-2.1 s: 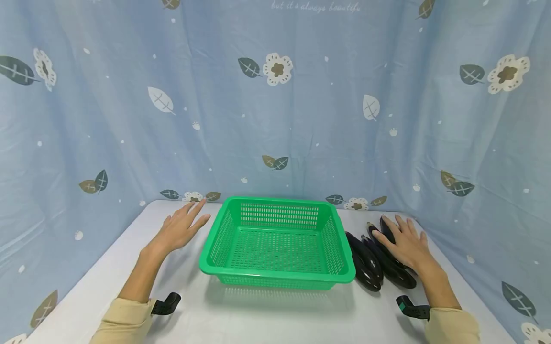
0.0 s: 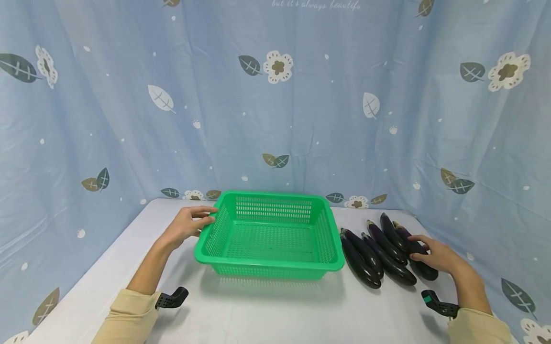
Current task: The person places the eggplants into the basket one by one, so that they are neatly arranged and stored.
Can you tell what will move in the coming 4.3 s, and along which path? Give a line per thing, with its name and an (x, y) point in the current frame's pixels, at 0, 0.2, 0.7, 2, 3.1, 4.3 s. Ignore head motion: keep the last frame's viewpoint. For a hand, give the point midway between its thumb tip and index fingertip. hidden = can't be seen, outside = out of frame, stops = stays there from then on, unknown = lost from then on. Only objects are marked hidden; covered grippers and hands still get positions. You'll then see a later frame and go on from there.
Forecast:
purple eggplant with green stem: (416, 252) (416, 252) (417, 252) (417, 246) (414, 236) (392, 232)
right hand: (412, 249) (411, 250) (411, 250) (413, 243) (411, 233) (389, 228)

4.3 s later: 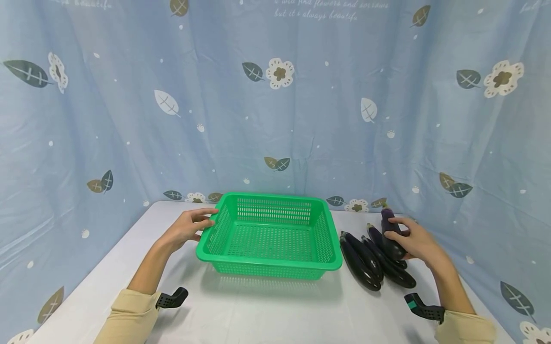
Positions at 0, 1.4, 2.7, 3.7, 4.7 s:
purple eggplant with green stem: (392, 234) (365, 229) (335, 223) (325, 222) (304, 228)
right hand: (389, 230) (361, 226) (330, 218) (320, 217) (297, 223)

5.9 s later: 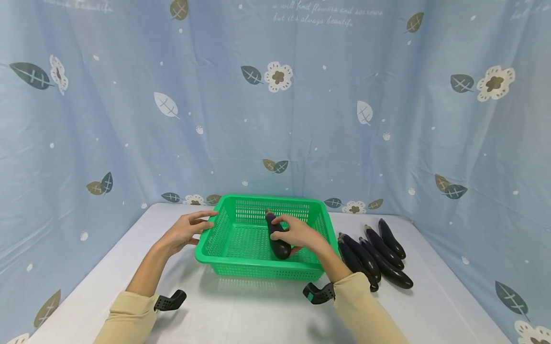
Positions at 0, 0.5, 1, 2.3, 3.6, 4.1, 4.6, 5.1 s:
purple eggplant with green stem: (277, 236) (265, 238) (253, 238) (242, 240) (233, 242) stops
right hand: (269, 231) (256, 232) (243, 233) (233, 237) (226, 239) (226, 239) (227, 240) (234, 240)

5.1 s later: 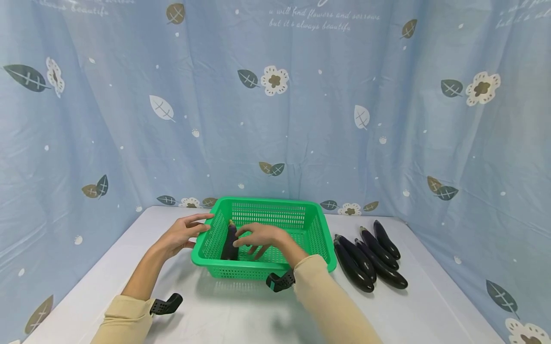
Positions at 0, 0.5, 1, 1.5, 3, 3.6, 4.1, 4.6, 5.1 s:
right hand: (231, 243) (245, 243) (266, 238) (287, 229) (340, 226) (359, 225) (369, 229) (381, 230) (387, 238)

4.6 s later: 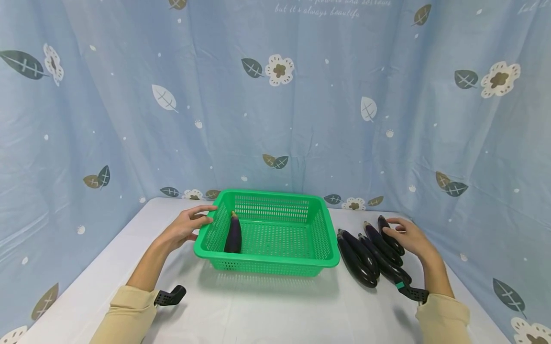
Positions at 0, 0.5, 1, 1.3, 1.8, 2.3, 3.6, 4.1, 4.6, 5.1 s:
slender dark eggplant: (390, 235) (390, 235) (390, 235) (390, 235) (390, 235) (391, 236) (391, 234) (390, 231) (386, 225) (385, 220)
right hand: (387, 227) (392, 235) (392, 240) (391, 240) (391, 240) (393, 240) (395, 237) (394, 233) (390, 228) (388, 223)

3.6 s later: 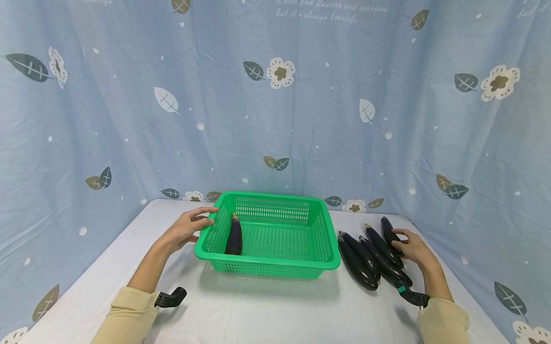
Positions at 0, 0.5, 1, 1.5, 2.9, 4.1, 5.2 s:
slender dark eggplant: (392, 236) (390, 233) (386, 227) (385, 222) (378, 211) (362, 209) (348, 210)
right hand: (395, 239) (395, 235) (390, 230) (389, 225) (384, 212) (369, 211) (354, 214)

